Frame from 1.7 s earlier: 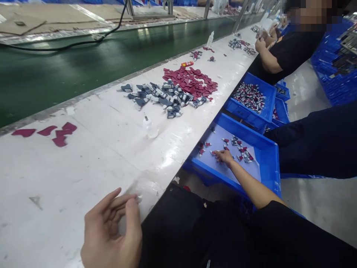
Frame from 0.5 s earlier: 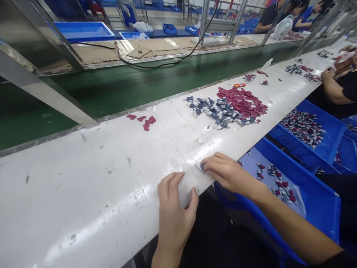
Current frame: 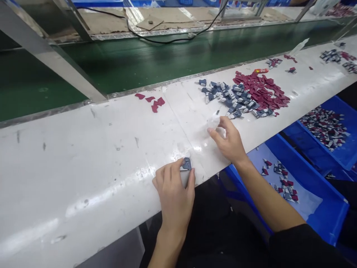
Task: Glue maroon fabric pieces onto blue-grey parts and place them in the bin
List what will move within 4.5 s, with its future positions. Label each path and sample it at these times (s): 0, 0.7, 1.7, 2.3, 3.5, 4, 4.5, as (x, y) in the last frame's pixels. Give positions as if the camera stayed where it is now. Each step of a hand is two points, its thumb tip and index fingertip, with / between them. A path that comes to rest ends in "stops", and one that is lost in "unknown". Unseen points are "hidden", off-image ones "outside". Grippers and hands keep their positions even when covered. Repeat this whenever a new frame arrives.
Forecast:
translucent glue bottle: (214, 124) (199, 149) (196, 147) (195, 147) (191, 152) (193, 148) (211, 130)
left hand: (190, 169)/(185, 160) (185, 168)/(179, 166) (185, 168)/(179, 166) (184, 167)/(179, 166) (186, 168)/(179, 167) (185, 168)/(179, 167) (182, 169)/(179, 166)
right hand: (208, 130)/(210, 123) (193, 146)/(199, 152) (188, 145)/(199, 152) (186, 146)/(201, 152) (183, 152)/(196, 158) (186, 147)/(198, 154) (208, 131)/(210, 121)

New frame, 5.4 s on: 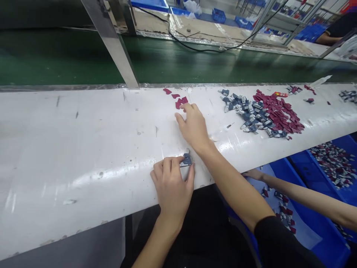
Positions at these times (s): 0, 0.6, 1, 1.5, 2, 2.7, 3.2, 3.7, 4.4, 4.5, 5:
blue-grey plastic part: (186, 159) (188, 162) (191, 165) (193, 164) (193, 164) (192, 166) (192, 166) (192, 165) (192, 167) (194, 166) (198, 167)
maroon fabric piece: (178, 105) (183, 132) (207, 161) (199, 165) (197, 164) (193, 163) (193, 162) (194, 164) (193, 165) (194, 167) (198, 170)
left hand: (189, 164)/(185, 161) (192, 165)/(187, 164) (194, 168)/(190, 167) (196, 169)/(192, 167) (196, 168)/(191, 168) (196, 167)/(192, 169) (195, 168)/(192, 170) (197, 168)/(192, 168) (195, 169)/(193, 169) (196, 171)/(194, 169) (202, 174)/(201, 177)
right hand: (179, 114)/(178, 112) (184, 125)/(182, 130) (204, 162)/(205, 157) (195, 165)/(199, 161) (192, 163)/(196, 162) (193, 161)/(196, 166) (186, 164)/(197, 164) (187, 161)/(197, 163) (188, 163)/(197, 159) (188, 163)/(196, 168) (194, 167)/(206, 175)

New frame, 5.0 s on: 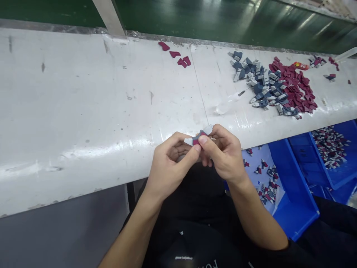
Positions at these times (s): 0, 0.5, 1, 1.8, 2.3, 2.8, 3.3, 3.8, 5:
blue-grey plastic part: (198, 137) (199, 143) (199, 143) (195, 138) (197, 139) (197, 141) (199, 140) (199, 143) (200, 147)
maroon fabric piece: (199, 140) (199, 149) (199, 150) (197, 141) (198, 141) (200, 140) (201, 143) (199, 148) (200, 149)
left hand: (203, 144)/(201, 148) (203, 151)/(200, 153) (203, 152)/(198, 154) (196, 145)/(194, 148) (196, 143)/(196, 150) (196, 141)/(196, 152) (199, 143)/(199, 151) (199, 151)/(199, 150) (202, 149)/(199, 161)
right hand: (195, 135)/(207, 146) (197, 138)/(204, 148) (200, 143)/(206, 147) (201, 140)/(205, 147) (195, 140)/(209, 148) (198, 146)/(207, 158) (199, 142)/(210, 157) (200, 140)/(209, 155) (204, 140)/(209, 158)

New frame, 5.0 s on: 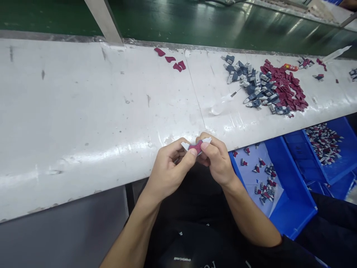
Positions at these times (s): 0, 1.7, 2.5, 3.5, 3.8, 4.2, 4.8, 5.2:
translucent glue bottle: (221, 106) (221, 106) (221, 106) (213, 127) (194, 154) (199, 151) hidden hidden
blue-grey plastic part: (196, 146) (247, 169) hidden hidden hidden hidden hidden hidden
maroon fabric piece: (196, 148) (246, 169) hidden hidden hidden hidden hidden hidden
blue-grey plastic part: hidden hidden (243, 116) (193, 128) stops
left hand: (197, 148)/(196, 160) (199, 147)/(194, 152) (202, 147)/(198, 154) (181, 139)/(186, 130) (212, 143)/(220, 151) (204, 149)/(213, 167) (216, 172)/(212, 189) (214, 174)/(205, 196)
right hand: (199, 139)/(205, 156) (251, 160)/(254, 160) (240, 122)/(241, 121) (208, 134)/(210, 134) (191, 177)/(189, 163) (209, 168)/(209, 165) (232, 170)/(243, 184) (241, 152)/(253, 165)

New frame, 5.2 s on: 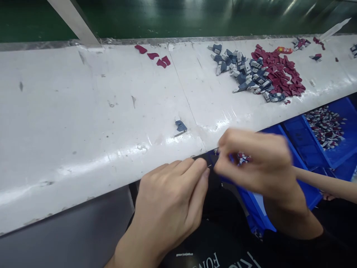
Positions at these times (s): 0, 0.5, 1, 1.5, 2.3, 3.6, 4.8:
translucent glue bottle: hidden hidden (190, 169) (210, 145) (209, 115) (204, 118) (207, 117)
blue-grey plastic part: (180, 127) (180, 127) (180, 127) (180, 127) (178, 135) stops
left hand: (200, 173)/(192, 196) (189, 167)/(196, 185) (177, 151)/(198, 166) (171, 137)/(187, 137) (181, 140)/(177, 134) stops
right hand: (228, 147)/(238, 160) (218, 167)/(227, 176) (189, 193)/(197, 164) (201, 157)/(206, 138) (200, 113)/(201, 116) (192, 116)/(202, 125) (194, 115)/(207, 125)

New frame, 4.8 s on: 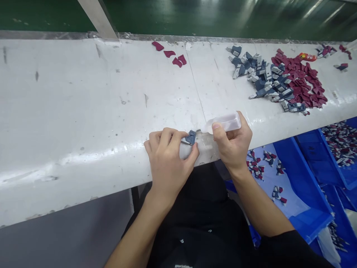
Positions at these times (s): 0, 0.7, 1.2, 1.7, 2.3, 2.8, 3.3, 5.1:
translucent glue bottle: (224, 124) (226, 126) (224, 131) (222, 132) (244, 113) (230, 114) (227, 116) hidden
right hand: (212, 121)/(224, 132) (211, 125)/(223, 134) (210, 132)/(221, 139) (206, 133)/(219, 141) (236, 114)/(243, 104) (218, 121)/(227, 110) (248, 76)/(252, 71) (140, 51)/(155, 70)

